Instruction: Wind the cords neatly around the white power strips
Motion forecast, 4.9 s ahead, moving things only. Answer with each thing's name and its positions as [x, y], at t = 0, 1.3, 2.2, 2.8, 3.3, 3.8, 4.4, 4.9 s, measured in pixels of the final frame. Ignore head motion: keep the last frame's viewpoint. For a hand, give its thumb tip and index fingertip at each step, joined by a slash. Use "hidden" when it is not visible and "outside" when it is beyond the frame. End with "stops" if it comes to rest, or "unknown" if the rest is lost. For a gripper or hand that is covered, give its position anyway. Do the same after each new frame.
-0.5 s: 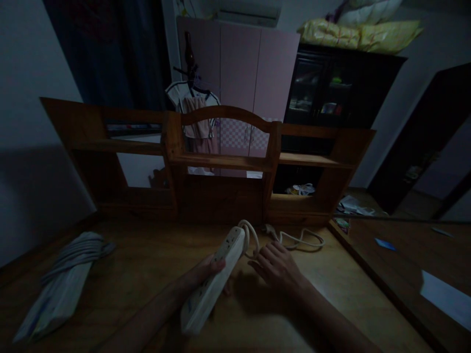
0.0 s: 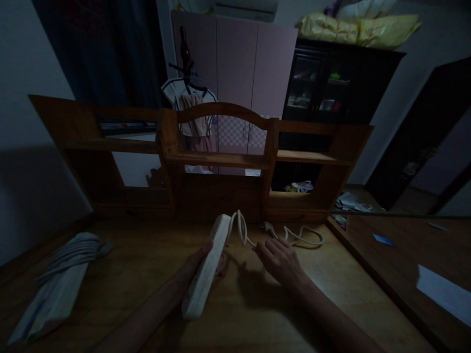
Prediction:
white power strip with cord: [208, 266] [205, 263] [192, 267] [199, 273] [202, 268] [204, 272] [215, 296] [228, 323]
left hand: [214, 242]/[227, 251] [205, 230]/[224, 247] [202, 238]/[219, 256] [210, 255]/[226, 250] [210, 235]/[226, 249] [212, 239]/[230, 243] [229, 256]/[253, 279] [249, 289]/[257, 312]
right hand: [258, 251]/[261, 253] [272, 241]/[272, 225] [280, 240]/[280, 239] [291, 237]/[286, 228] [286, 239]/[283, 239] [280, 239]/[273, 231] [250, 269]/[253, 232] [241, 263]/[252, 228]

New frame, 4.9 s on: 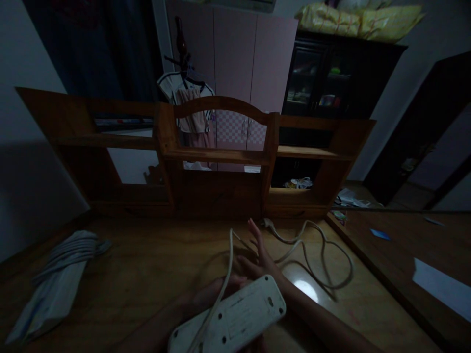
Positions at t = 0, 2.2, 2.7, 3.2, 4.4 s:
white power strip with cord: [230, 319] [210, 281] [196, 249] [206, 256] [234, 273]
left hand: [250, 285]/[259, 307] [226, 237]/[237, 255] [214, 230]/[211, 228] [225, 257]/[230, 243] [238, 283]/[240, 254]
right hand: [242, 259]/[252, 224] [261, 265]/[250, 255] [252, 272]/[244, 269] [257, 265]/[249, 263] [257, 249]/[259, 263]

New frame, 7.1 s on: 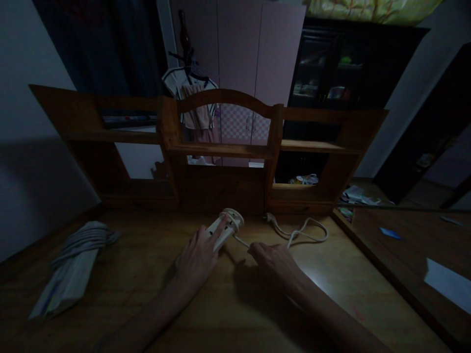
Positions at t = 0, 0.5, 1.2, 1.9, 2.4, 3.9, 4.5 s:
white power strip with cord: [210, 239] [216, 246] [235, 272] [248, 300] [233, 254] [213, 232] [226, 250]
left hand: [212, 248]/[224, 219] [210, 252]/[238, 230] [231, 277]/[260, 268] [259, 326]/[263, 280] [230, 266]/[241, 239] [212, 246]/[215, 208] [216, 260]/[242, 233]
right hand: [253, 255]/[253, 254] [257, 251]/[265, 252] [265, 268]/[273, 251] [259, 267]/[264, 269] [256, 259]/[251, 257] [260, 263]/[259, 259] [273, 250]/[275, 243]

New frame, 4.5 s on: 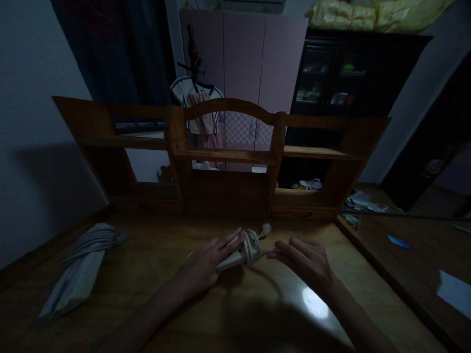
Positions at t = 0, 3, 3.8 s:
white power strip with cord: [228, 255] [217, 239] [208, 239]
left hand: [219, 265]/[244, 237] [220, 248]/[202, 219] [199, 249]/[220, 217]
right hand: [275, 255]/[277, 249] [275, 237]/[267, 226] [259, 260]/[258, 262]

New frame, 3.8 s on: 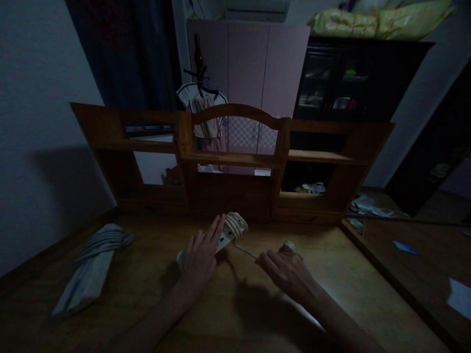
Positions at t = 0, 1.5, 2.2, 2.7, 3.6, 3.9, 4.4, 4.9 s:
white power strip with cord: [215, 241] [257, 292] [243, 269] [230, 246] [228, 253] [231, 255] [234, 265] [238, 269]
left hand: [206, 250]/[227, 219] [253, 293]/[274, 292] [233, 271]/[246, 245] [227, 256]/[225, 225] [215, 268]/[235, 232] [216, 269]/[241, 234] [223, 272]/[251, 246] [238, 266]/[246, 253]
right hand: [265, 262]/[264, 264] [275, 272]/[290, 262] [264, 264]/[258, 242] [265, 261]/[256, 248] [256, 287]/[250, 282] [258, 288]/[255, 286] [258, 282]/[256, 275] [256, 277]/[247, 258]

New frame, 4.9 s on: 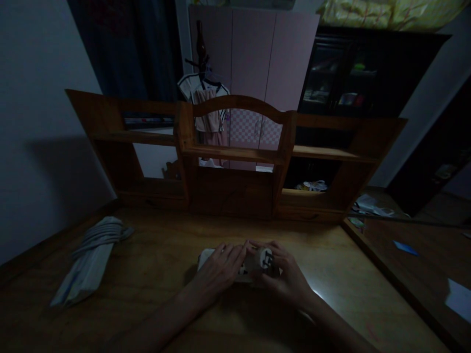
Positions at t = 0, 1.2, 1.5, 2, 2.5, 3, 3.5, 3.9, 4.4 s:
white power strip with cord: [238, 266] [240, 268] [240, 268] [240, 269] [245, 277] [247, 281] [254, 290] [244, 266] [237, 266]
left hand: [239, 262]/[247, 250] [240, 263]/[256, 246] [241, 267]/[256, 251] [238, 265]/[254, 246] [240, 276]/[265, 263] [238, 285]/[269, 271] [249, 301]/[267, 269] [249, 267]/[252, 253] [239, 246]/[250, 263]
right hand: [258, 275]/[249, 255] [261, 271]/[260, 256] [259, 269]/[260, 257] [258, 270]/[255, 255] [261, 265]/[256, 260] [260, 265]/[259, 251] [269, 266]/[267, 258] [268, 247]/[268, 248] [264, 247]/[265, 251]

